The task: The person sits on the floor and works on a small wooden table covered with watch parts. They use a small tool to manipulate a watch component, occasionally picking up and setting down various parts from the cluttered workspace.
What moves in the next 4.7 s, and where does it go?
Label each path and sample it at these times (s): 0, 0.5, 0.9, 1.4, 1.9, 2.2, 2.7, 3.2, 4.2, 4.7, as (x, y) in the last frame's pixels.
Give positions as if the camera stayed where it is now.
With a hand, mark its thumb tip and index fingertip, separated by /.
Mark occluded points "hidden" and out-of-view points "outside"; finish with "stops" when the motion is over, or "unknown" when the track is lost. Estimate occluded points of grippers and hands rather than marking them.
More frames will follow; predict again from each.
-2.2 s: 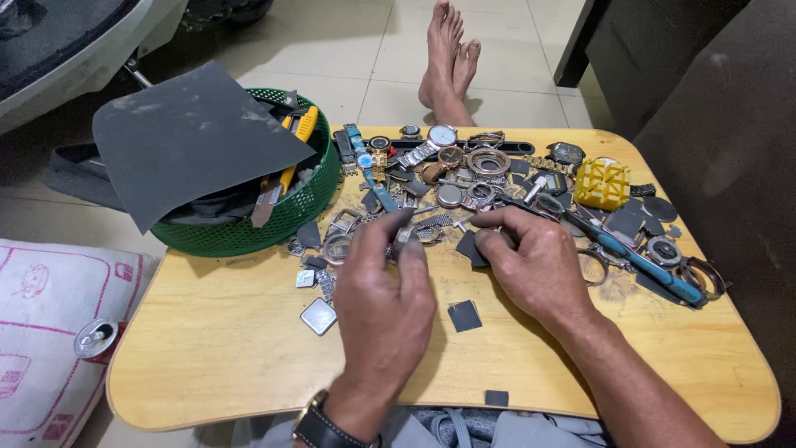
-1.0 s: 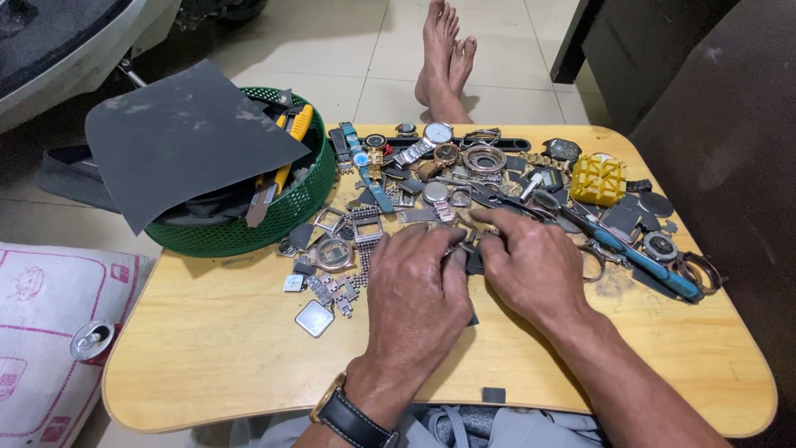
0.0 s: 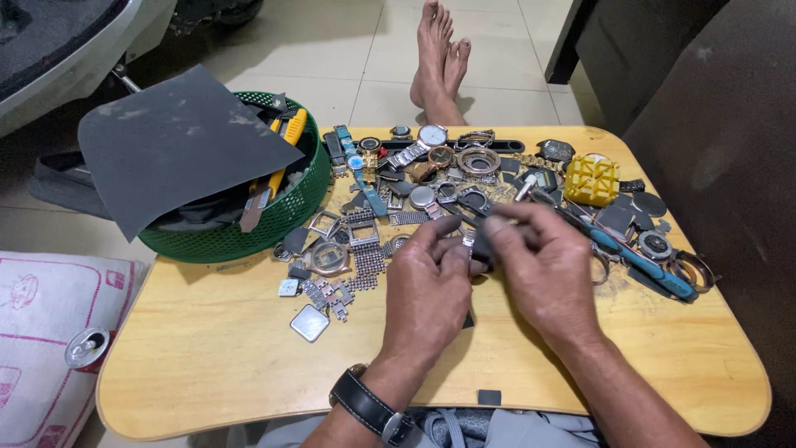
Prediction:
left hand: (455, 254)/(453, 222) (464, 260)/(449, 208) (460, 257)/(443, 209) (462, 255)/(443, 209) (479, 265)/(479, 225) (468, 260)/(492, 249) (463, 260)/(481, 246) (464, 247)/(483, 249) (458, 242)/(468, 236) (471, 244)/(476, 240)
right hand: (491, 226)/(493, 206) (479, 234)/(472, 228) (481, 236)/(475, 226) (489, 225)/(485, 217) (489, 228)/(489, 213) (486, 231)/(486, 221) (489, 230)/(488, 223) (487, 224)/(489, 214) (473, 237)/(480, 220) (486, 223)/(491, 218)

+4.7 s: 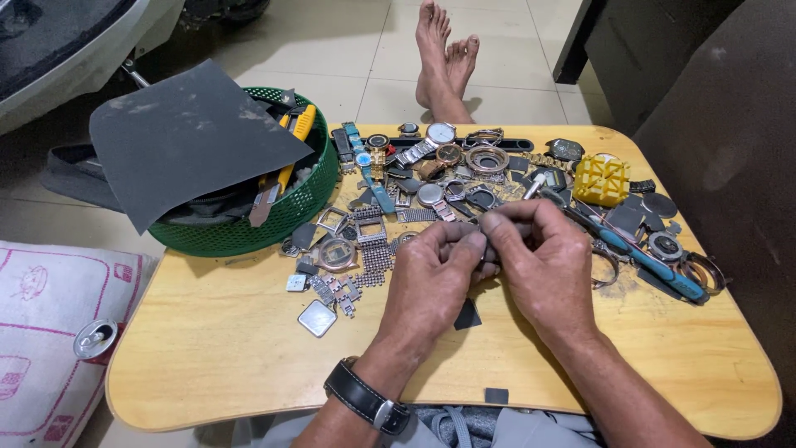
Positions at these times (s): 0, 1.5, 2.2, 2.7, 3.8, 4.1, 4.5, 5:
small dark sandpaper piece: (486, 239) (492, 233) (502, 222) (485, 239) (483, 237) (482, 239) (483, 236) (483, 228)
short silver watch band piece: (479, 230) (491, 253) (500, 249) hidden (447, 241) hidden hidden hidden
left hand: (478, 241)/(483, 236) (485, 268)/(496, 247) (480, 268)/(506, 244) (467, 255)/(493, 238) (406, 249)/(410, 248) (442, 230)/(451, 232) (470, 248)/(491, 246) (471, 245)/(498, 241)
right hand: (493, 219)/(498, 215) (497, 219)/(511, 204) (504, 214)/(516, 202) (489, 226)/(498, 211) (484, 218)/(496, 208) (487, 215)/(497, 206) stops

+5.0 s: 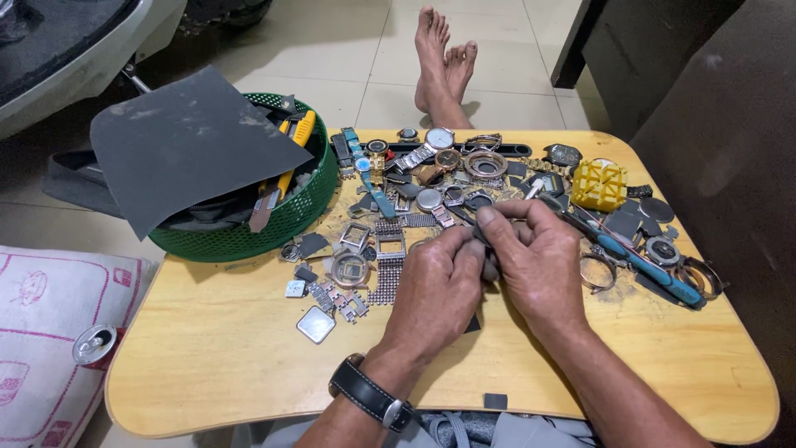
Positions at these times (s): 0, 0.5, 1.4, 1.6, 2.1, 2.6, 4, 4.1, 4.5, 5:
silver link watch band: hidden hidden hidden hidden (472, 244) (483, 256) (485, 245) (485, 246) (478, 245) (471, 243)
left hand: (470, 250)/(496, 246) (471, 260)/(487, 246) (462, 259)/(438, 204) (460, 257)/(436, 201) (456, 255)/(440, 200) (473, 261)/(493, 239) (472, 252)/(495, 248) (473, 251)/(493, 247) (471, 250)/(494, 242) (461, 250)/(487, 237)
right hand: (484, 213)/(490, 209) (490, 220)/(498, 221) (484, 222)/(496, 224) (481, 227)/(492, 224) (477, 219)/(489, 221) (494, 216)/(508, 207) (499, 216)/(507, 206) (497, 217)/(505, 206) (487, 219)/(498, 209) (483, 224)/(499, 217)

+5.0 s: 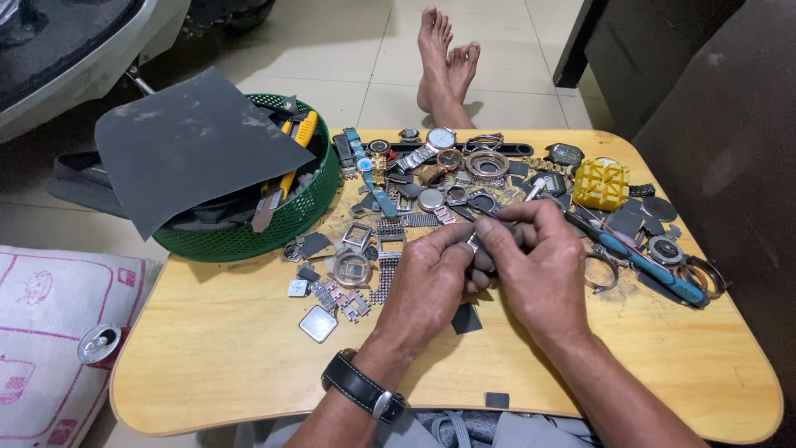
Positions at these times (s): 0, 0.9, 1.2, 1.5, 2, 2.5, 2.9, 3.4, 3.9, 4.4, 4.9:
small dark sandpaper piece: (483, 246) (475, 248) (482, 238) (461, 250) (459, 257) (476, 235) (483, 231) (482, 240) (487, 234) (486, 235) (488, 227)
left hand: (463, 249)/(489, 237) (458, 258)/(475, 239) (472, 261)/(488, 247) (461, 265)/(471, 246) (453, 261)/(471, 253) (464, 244)/(481, 234) (451, 243)/(473, 233) (461, 245)/(478, 241) (470, 254)/(481, 248) (468, 250)/(481, 241) (462, 246)/(483, 239)
right hand: (485, 224)/(501, 216) (476, 239)/(482, 230) (482, 231)/(490, 217) (463, 249)/(459, 236) (462, 251)/(461, 241) (478, 225)/(485, 220) (486, 215)/(490, 208) (481, 223)/(486, 218) (491, 215)/(504, 208) (486, 217)/(503, 208) (491, 211)/(498, 207)

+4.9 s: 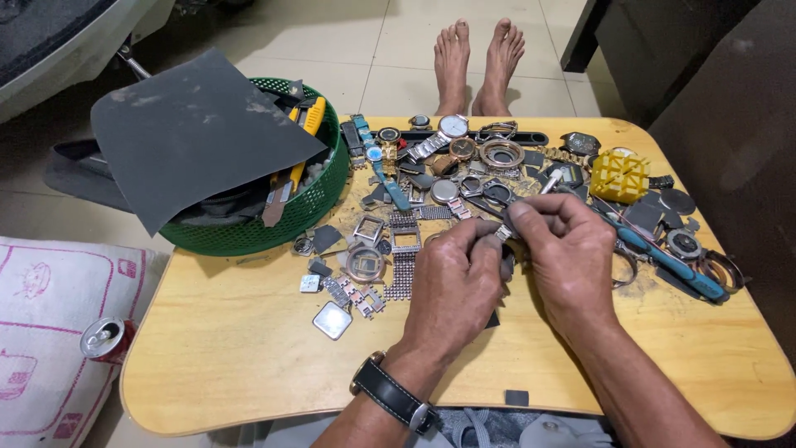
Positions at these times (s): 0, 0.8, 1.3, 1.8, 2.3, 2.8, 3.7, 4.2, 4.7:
small dark sandpaper piece: (511, 224) (498, 231) (496, 227) (497, 227) (491, 232) (486, 243) (493, 241) (497, 231) (494, 231)
silver link watch band: (502, 233) (494, 225) (488, 221) (487, 224) (486, 227) (485, 229) (485, 232) (490, 238) (492, 247)
left hand: (486, 245)/(507, 237) (482, 243)/(503, 233) (477, 233)/(495, 223) (480, 231)/(498, 231) (475, 241)/(492, 228) (470, 260)/(487, 216) (476, 267)/(481, 206) (474, 267)/(477, 202) (475, 269)/(472, 201)
right hand: (515, 207)/(521, 202) (500, 216)/(509, 203) (494, 215)/(505, 204) (501, 216)/(506, 199) (487, 227)/(493, 211) (491, 242)/(493, 225) (504, 234)/(503, 219) (511, 222)/(512, 213) (505, 226)/(506, 215)

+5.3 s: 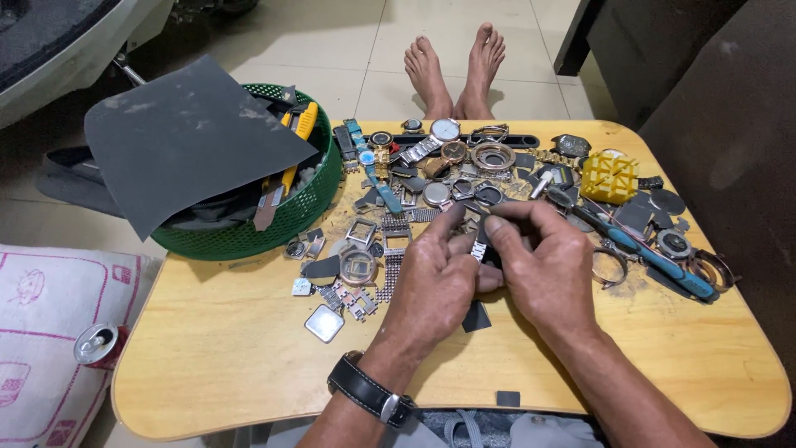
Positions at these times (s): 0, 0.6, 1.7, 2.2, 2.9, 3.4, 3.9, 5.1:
small dark sandpaper piece: (486, 236) (491, 233) (481, 241) (487, 240) (500, 225) (503, 234) (502, 235) (497, 230)
silver link watch band: (479, 248) (481, 244) hidden hidden (496, 247) (460, 236) (460, 236) hidden
left hand: (461, 268)/(454, 206) (463, 265)/(457, 207) (464, 266)/(455, 203) (470, 268)/(471, 203) (482, 265)/(505, 238) (389, 237)/(368, 224) (400, 242)/(379, 217) (489, 261)/(503, 245)
right hand: (493, 226)/(495, 212) (498, 224)/(499, 212) (490, 237)/(492, 224) (497, 230)/(504, 209) (509, 224)/(518, 208) (511, 224)/(527, 204) (506, 223)/(522, 203) (500, 218)/(506, 201)

